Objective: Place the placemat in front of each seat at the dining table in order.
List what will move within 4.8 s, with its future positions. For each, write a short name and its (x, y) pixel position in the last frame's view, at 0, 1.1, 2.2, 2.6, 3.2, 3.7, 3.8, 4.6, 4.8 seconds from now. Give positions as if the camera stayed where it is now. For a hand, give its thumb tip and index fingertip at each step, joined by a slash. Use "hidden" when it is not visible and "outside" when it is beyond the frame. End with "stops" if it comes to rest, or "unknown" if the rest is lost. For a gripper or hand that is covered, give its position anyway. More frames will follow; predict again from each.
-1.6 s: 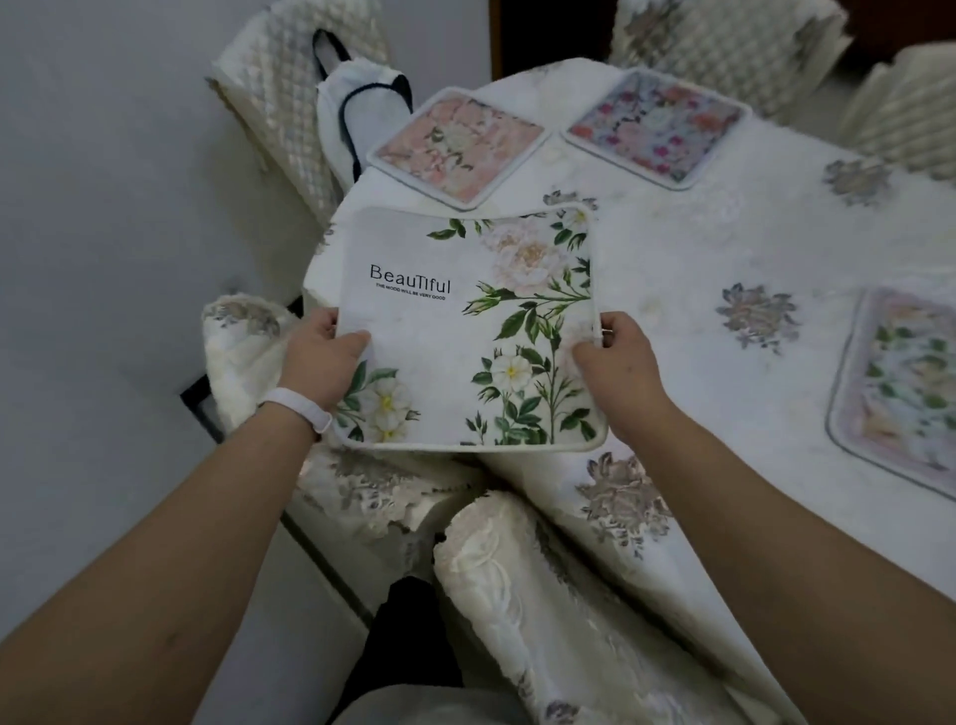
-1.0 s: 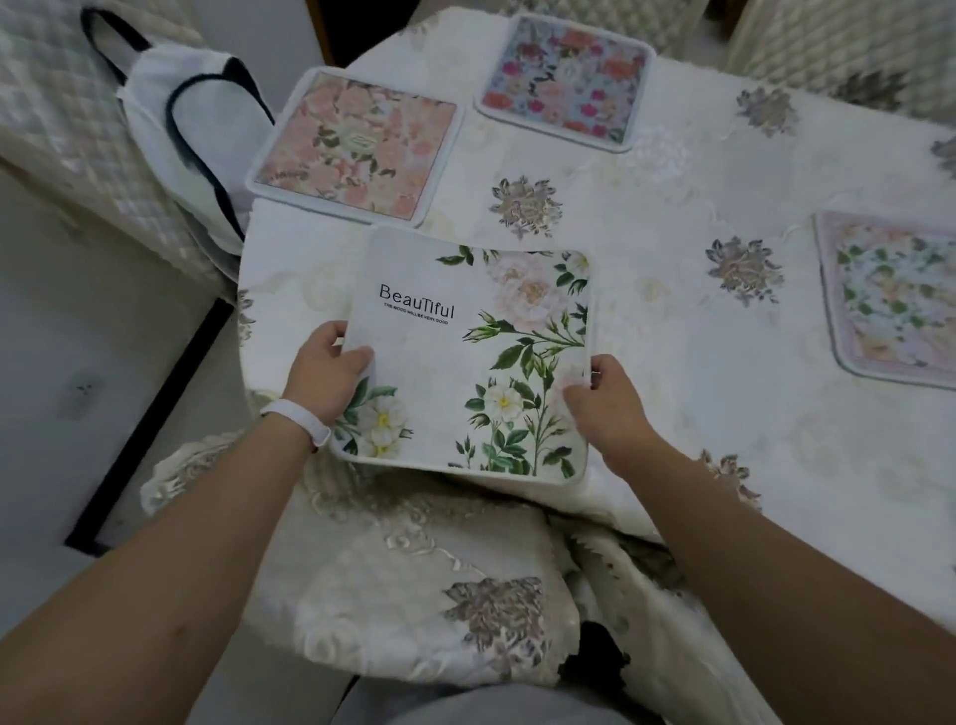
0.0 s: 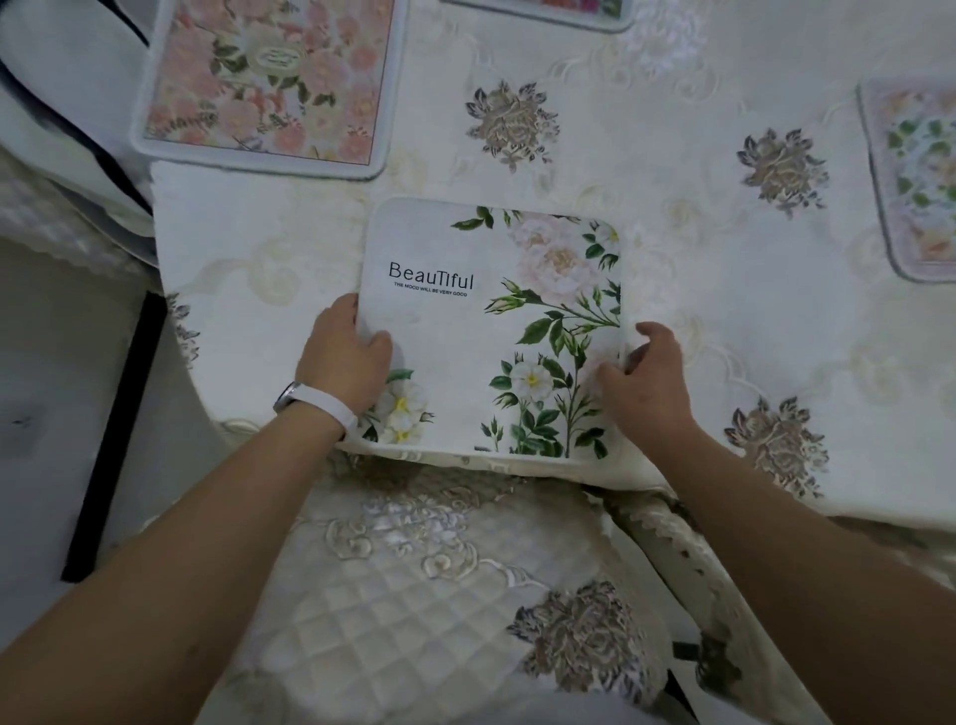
white floral placemat printed 'Beautiful': (488, 329) (486, 335) (481, 323) (475, 321) (408, 294) stops
left hand: (380, 327)/(360, 298) (450, 258)/(410, 203) (458, 414)/(443, 341) (417, 414)/(396, 352) (665, 463)/(630, 401) (906, 499)/(843, 420) (920, 497)/(852, 417) outside outside
right hand: (608, 364)/(633, 329) (546, 270)/(572, 222) (502, 417)/(514, 354) (587, 427)/(596, 366) (815, 435)/(798, 378) outside outside outside outside

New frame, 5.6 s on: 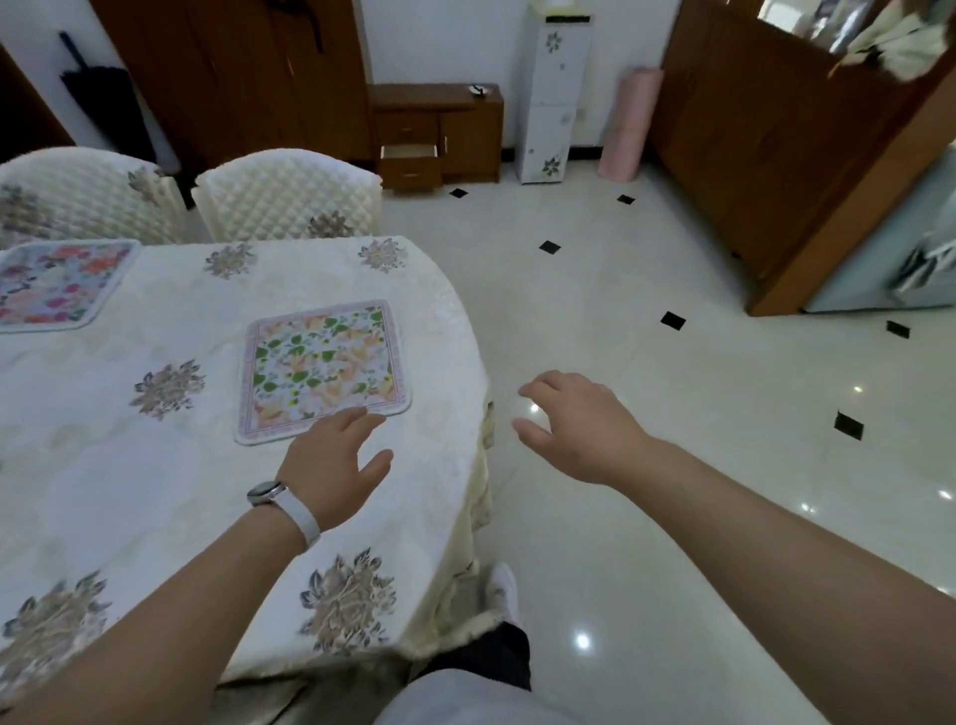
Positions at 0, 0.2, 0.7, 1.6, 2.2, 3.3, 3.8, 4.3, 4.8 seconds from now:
pink-bordered placemat with green leaves and peach flowers: (321, 369) (321, 369) (321, 369) (336, 366) (336, 361) (418, 231) (452, 164) (430, 139) (337, 115)
left hand: (387, 452)/(378, 420) (391, 404)/(380, 382) (346, 353)/(333, 357) (309, 397)/(288, 419) (331, 396)/(316, 400) (385, 252)/(378, 248) (426, 174)/(421, 171) (401, 148)/(396, 140) (306, 131)/(302, 127)
right hand: (515, 416)/(521, 387) (491, 357)/(494, 335) (408, 305)/(403, 294) (328, 304)/(324, 305) (334, 304)/(328, 305) (451, 190)/(443, 187) (484, 130)/(475, 125) (463, 111)/(455, 106) (367, 85)/(360, 76)

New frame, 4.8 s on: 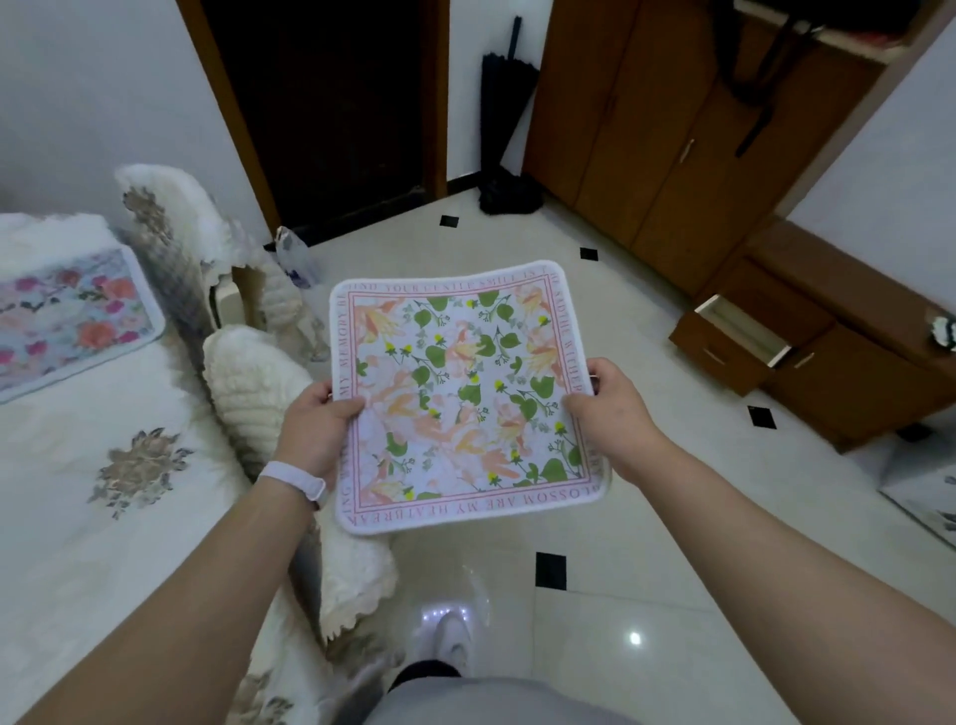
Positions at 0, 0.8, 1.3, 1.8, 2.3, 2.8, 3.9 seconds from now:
pink-bordered placemat with green leaves and peach flowers: (465, 396) (339, 300) (271, 267) (93, 357) (45, 513) (121, 587) (120, 557)
left hand: (361, 402)/(366, 388) (256, 342)/(251, 330) (205, 329)/(191, 321) (58, 461)/(33, 466) (73, 620)/(42, 623) (202, 620)/(207, 647) (230, 609)/(203, 647)
right hand: (568, 394)/(565, 374) (413, 267)/(399, 256) (323, 224)/(308, 219) (149, 275)/(136, 276) (83, 405)/(76, 405) (103, 499)/(88, 510) (94, 481)/(45, 495)

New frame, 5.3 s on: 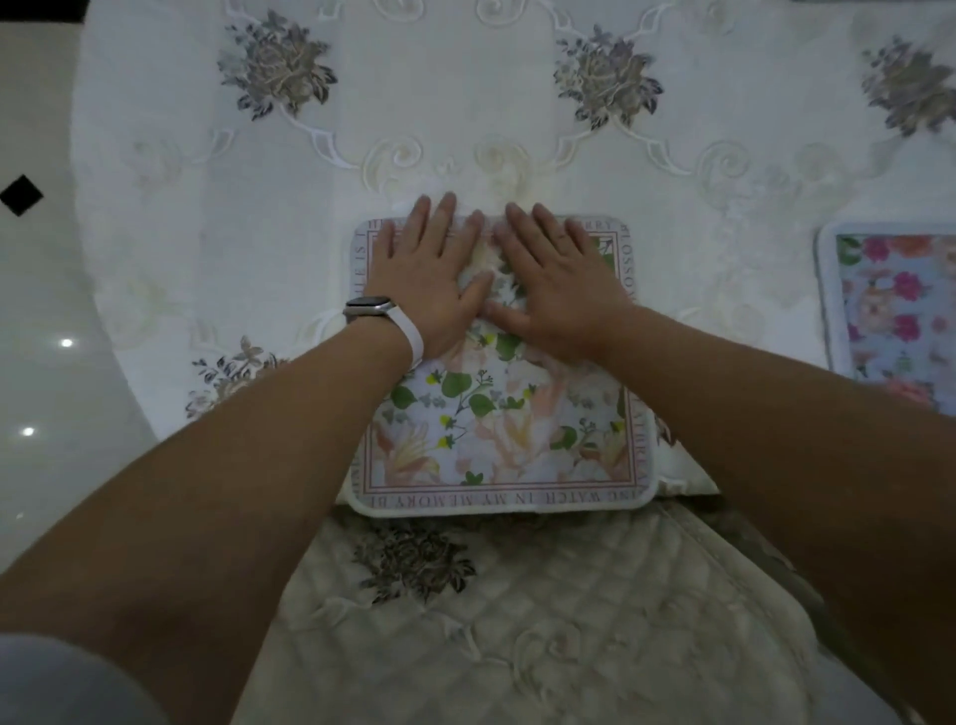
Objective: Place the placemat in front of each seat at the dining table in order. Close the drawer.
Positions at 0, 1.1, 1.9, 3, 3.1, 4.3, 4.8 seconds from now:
pink-bordered placemat with green leaves and peach flowers: (497, 366) (498, 356) (514, 379) (514, 379) (514, 379) hidden hidden
left hand: (486, 269)/(473, 207) (502, 506)/(494, 400) (441, 458)/(439, 376) outside outside unknown
right hand: (485, 298)/(503, 217) (500, 490)/(511, 396) (613, 430)/(612, 368) outside outside unknown

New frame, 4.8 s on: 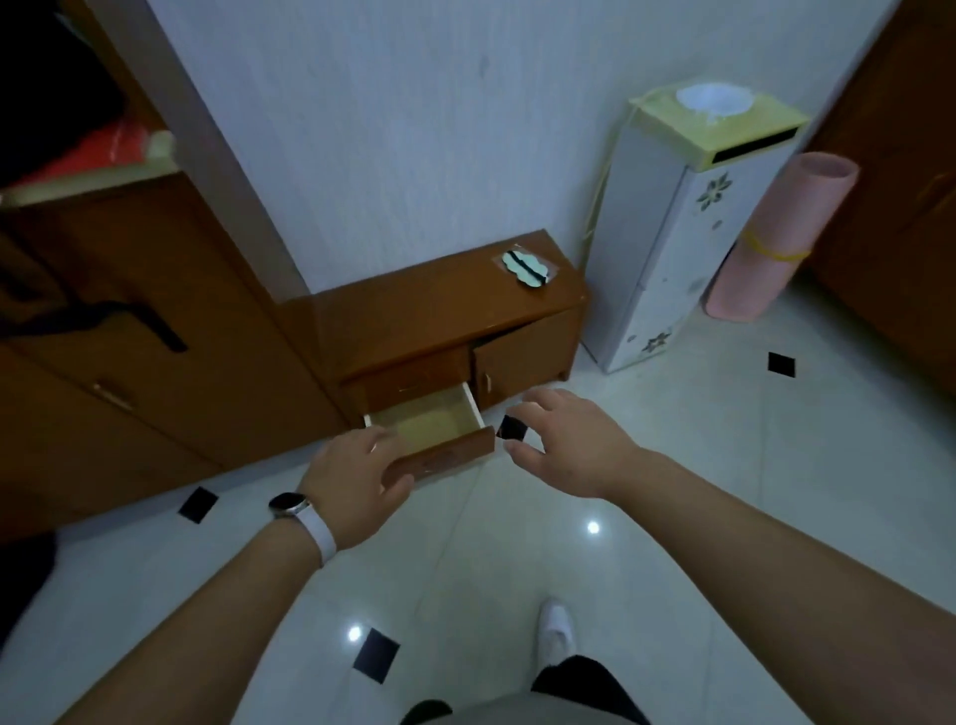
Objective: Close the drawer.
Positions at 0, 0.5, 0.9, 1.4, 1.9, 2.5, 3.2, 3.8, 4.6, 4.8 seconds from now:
wooden drawer with brass handle: (430, 433) (430, 433) (430, 433) (430, 433) (430, 433) (430, 434) (428, 429) (426, 422) (421, 410) (420, 410)
left hand: (406, 477)/(399, 456) (388, 438)/(378, 427) (355, 397)/(353, 394) (379, 395)/(377, 392) (428, 457)/(419, 438) (413, 464)/(405, 445) (405, 446)/(399, 424) (401, 432)/(390, 411) (394, 413)/(377, 393) (393, 413)/(376, 393)
right hand: (506, 441)/(510, 413) (465, 391)/(464, 380) (431, 364)/(443, 353) (441, 375)/(453, 367) (466, 437)/(469, 426) (462, 446)/(462, 427) (453, 426)/(453, 403) (448, 412)/(448, 383) (444, 396)/(442, 377) (443, 395)/(443, 377)

